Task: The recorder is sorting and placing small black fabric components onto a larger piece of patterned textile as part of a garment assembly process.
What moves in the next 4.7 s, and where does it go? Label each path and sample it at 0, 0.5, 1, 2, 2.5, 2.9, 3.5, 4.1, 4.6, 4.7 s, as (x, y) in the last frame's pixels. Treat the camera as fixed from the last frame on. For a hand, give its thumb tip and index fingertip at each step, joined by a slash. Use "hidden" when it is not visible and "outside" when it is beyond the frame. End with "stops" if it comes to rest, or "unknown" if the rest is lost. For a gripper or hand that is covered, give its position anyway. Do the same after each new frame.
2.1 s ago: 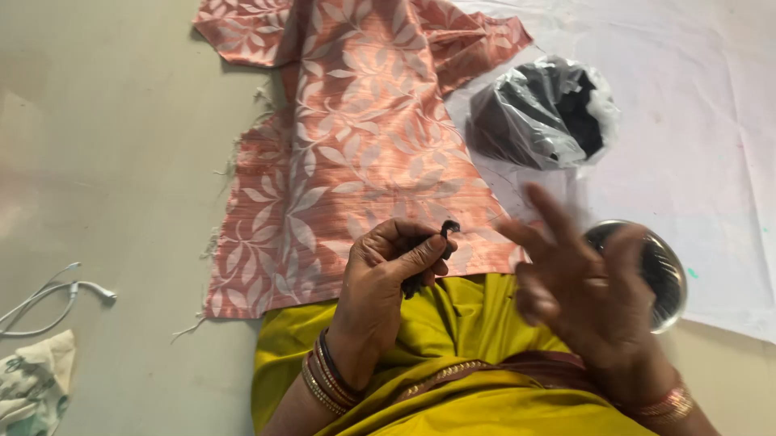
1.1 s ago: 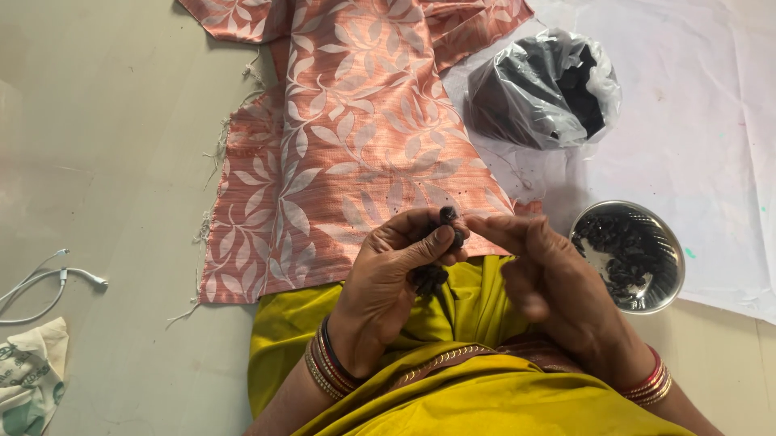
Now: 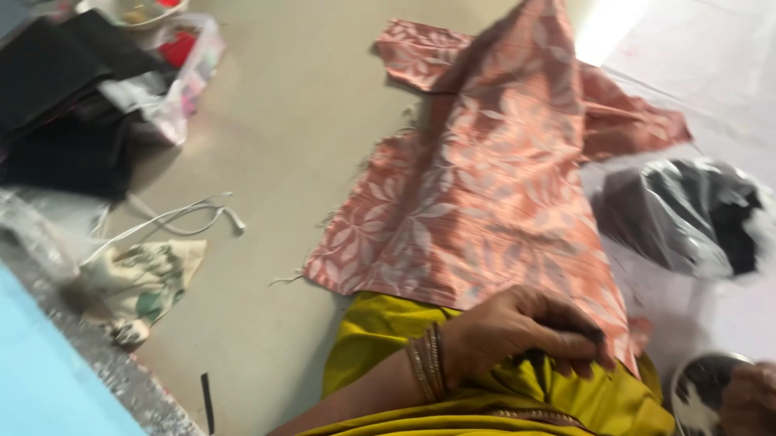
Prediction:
bunch of tied black fabric pieces: (575, 338) (568, 342) (539, 305) (522, 297) (528, 268) (511, 285) (523, 287) (570, 293) (557, 293) (555, 290)
left hand: (580, 339)/(591, 340) (579, 356)/(586, 360) (559, 303)/(562, 309) (522, 283)/(535, 282) (529, 253)/(542, 254) (511, 269)/(527, 272) (539, 273)/(548, 278) (614, 314)/(615, 307) (601, 309)/(597, 305) (600, 306)/(595, 302)

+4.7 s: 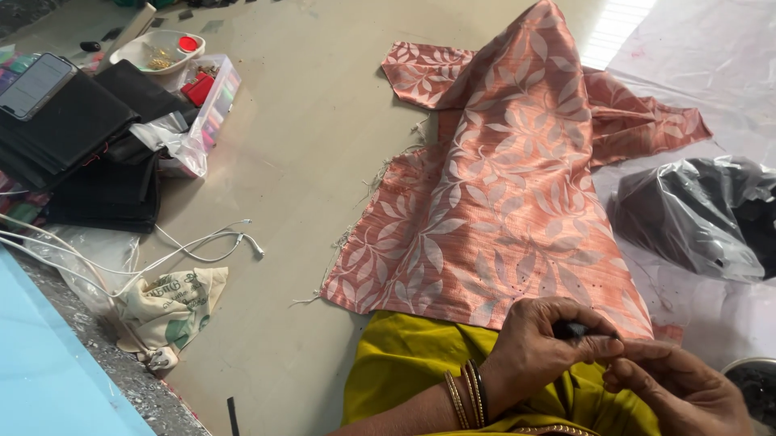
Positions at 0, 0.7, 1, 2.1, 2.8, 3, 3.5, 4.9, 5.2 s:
bunch of tied black fabric pieces: (570, 331) (570, 332) (549, 327) (552, 326) (554, 320) (555, 332) (553, 331) (553, 333) (555, 337)
left hand: (615, 349)/(610, 345) (609, 351)/(607, 349) (585, 339)/(591, 333) (579, 336)/(585, 334) (578, 333)/(584, 329) (580, 345)/(588, 343) (574, 343)/(583, 342) (570, 350)/(581, 340) (568, 352)/(566, 345)
right hand: (633, 368)/(620, 350) (628, 366)/(607, 360) (628, 339)/(596, 320) (603, 336)/(599, 338) (590, 349)/(589, 353) (606, 337)/(610, 344) (609, 335)/(619, 346) (602, 343)/(607, 351) (605, 344)/(615, 350)

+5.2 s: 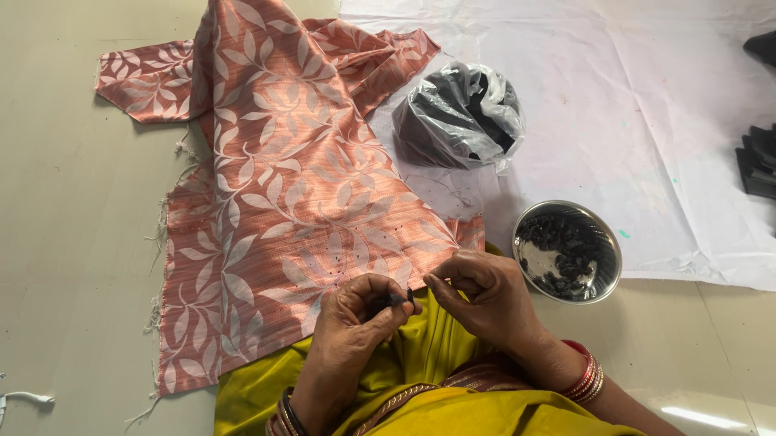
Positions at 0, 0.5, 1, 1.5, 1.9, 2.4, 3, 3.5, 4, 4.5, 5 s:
bunch of tied black fabric pieces: (390, 299) (382, 298) (351, 290) (383, 301) (366, 299) (381, 302) (387, 314) (374, 301) (367, 296) (389, 304) (373, 302)
left hand: (405, 306)/(403, 300) (394, 303)/(395, 294) (365, 282)/(362, 272) (400, 305)/(402, 297) (372, 285)/(376, 270) (403, 303)/(404, 293) (415, 317)/(416, 306) (402, 304)/(401, 295) (395, 295)/(383, 280) (410, 308)/(410, 298) (387, 297)/(387, 288)
right hand: (429, 282)/(438, 282) (441, 290)/(413, 271) (586, 298)/(467, 261) (466, 373)/(400, 266) (444, 360)/(394, 293) (511, 222)/(465, 228) (581, 230)/(568, 239) (464, 303)/(438, 316) (552, 264)/(463, 250) (454, 365)/(405, 269) (468, 291)/(420, 295)

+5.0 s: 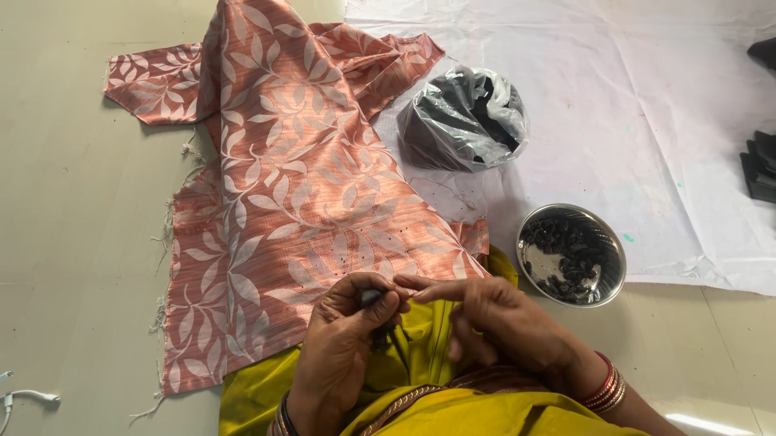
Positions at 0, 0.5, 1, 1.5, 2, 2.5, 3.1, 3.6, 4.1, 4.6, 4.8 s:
bunch of tied black fabric pieces: (375, 303) (388, 314) (395, 310) (380, 306) (385, 302) (371, 302) (379, 300) (374, 295) (389, 309) (385, 303) (386, 300)
left hand: (389, 297)/(388, 288) (406, 315)/(408, 304) (417, 317)/(417, 306) (406, 302)/(404, 292) (402, 296)/(407, 285) (389, 289)/(386, 274) (401, 296)/(405, 290) (399, 294)/(402, 286) (419, 316)/(418, 307) (409, 307)/(414, 299) (411, 305)/(416, 298)
right hand: (469, 291)/(421, 295) (609, 216)/(590, 223) (498, 259)/(484, 228) (487, 256)/(441, 241) (455, 282)/(408, 244) (419, 362)/(390, 283) (465, 259)/(454, 273) (580, 233)/(572, 227) (586, 284)/(592, 278) (526, 262)/(527, 256) (538, 250)/(536, 249)

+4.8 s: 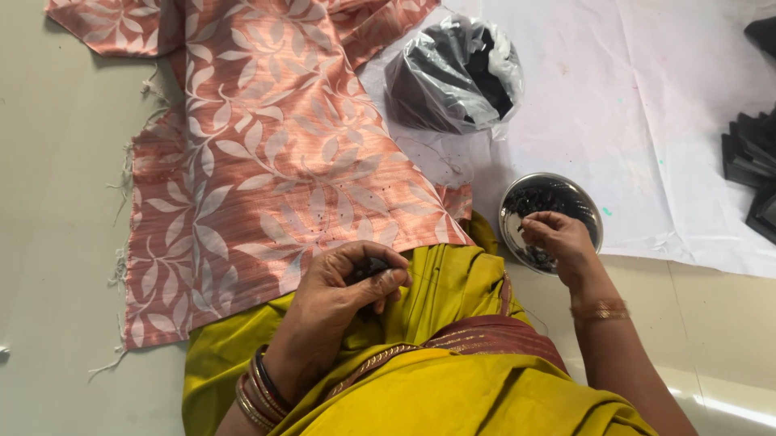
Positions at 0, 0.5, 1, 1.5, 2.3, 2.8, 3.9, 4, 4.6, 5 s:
bunch of tied black fabric pieces: (370, 269) (371, 265) (366, 270) (361, 268) (356, 264) (356, 266) (334, 224) (335, 215) (363, 228) (359, 214)
small black fabric piece: hidden (411, 254) (413, 260) (404, 254) (400, 260) (396, 257) hidden hidden (402, 225) (388, 200)
left hand: (397, 276)/(402, 268) (412, 269)/(408, 252) (409, 269)/(407, 256) (401, 263)/(398, 254) (392, 261)/(390, 253) (384, 256)/(384, 247) (364, 186)/(362, 178) (369, 189)/(367, 181) (393, 221)/(398, 216) (388, 205)/(387, 200)
right hand: (527, 224)/(524, 223) (457, 235)/(447, 234) (429, 253)/(418, 252) (415, 266)/(412, 252) (442, 243)/(429, 251) (472, 224)/(465, 195) (413, 177)/(403, 185) (415, 182)/(405, 191) (411, 202)/(407, 203) (409, 221)/(411, 213)

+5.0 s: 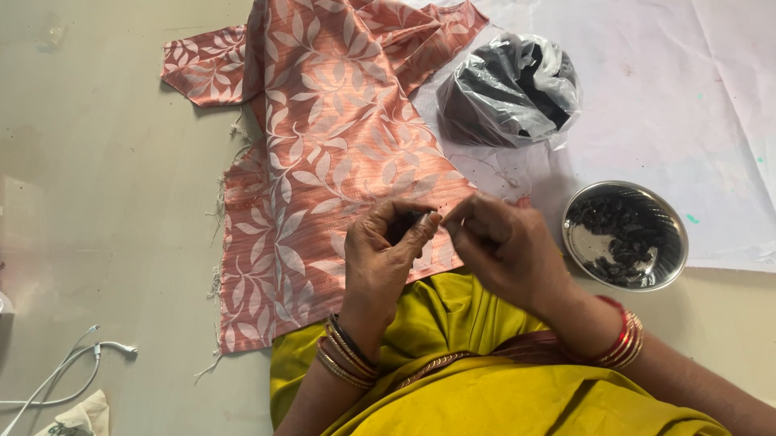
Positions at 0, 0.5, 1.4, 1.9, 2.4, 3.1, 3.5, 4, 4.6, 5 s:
bunch of tied black fabric pieces: (409, 226) (414, 237) (401, 247) (423, 272) (425, 263) (410, 254) (413, 255) (428, 269) (422, 261) (421, 264)
small black fabric piece: (434, 213) (448, 237) (431, 248) (472, 283) (457, 265) (438, 240) (448, 245) hidden hidden hidden
left hand: (434, 218)/(434, 213) (443, 237)/(446, 230) (424, 248)/(430, 246) (452, 283)/(464, 280) (450, 267)/(460, 258) (433, 252)/(432, 246) (441, 258)/(440, 250) (459, 271)/(459, 259) (427, 250)/(434, 231) (438, 251)/(444, 243)
right hand: (453, 231)/(455, 225) (463, 225)/(468, 225) (466, 236)/(473, 240) (471, 233)/(479, 236) (490, 224)/(498, 226) (488, 267)/(489, 275) (517, 275)/(504, 280) (488, 298)/(442, 225) (477, 292)/(443, 241) (502, 244)/(453, 239)

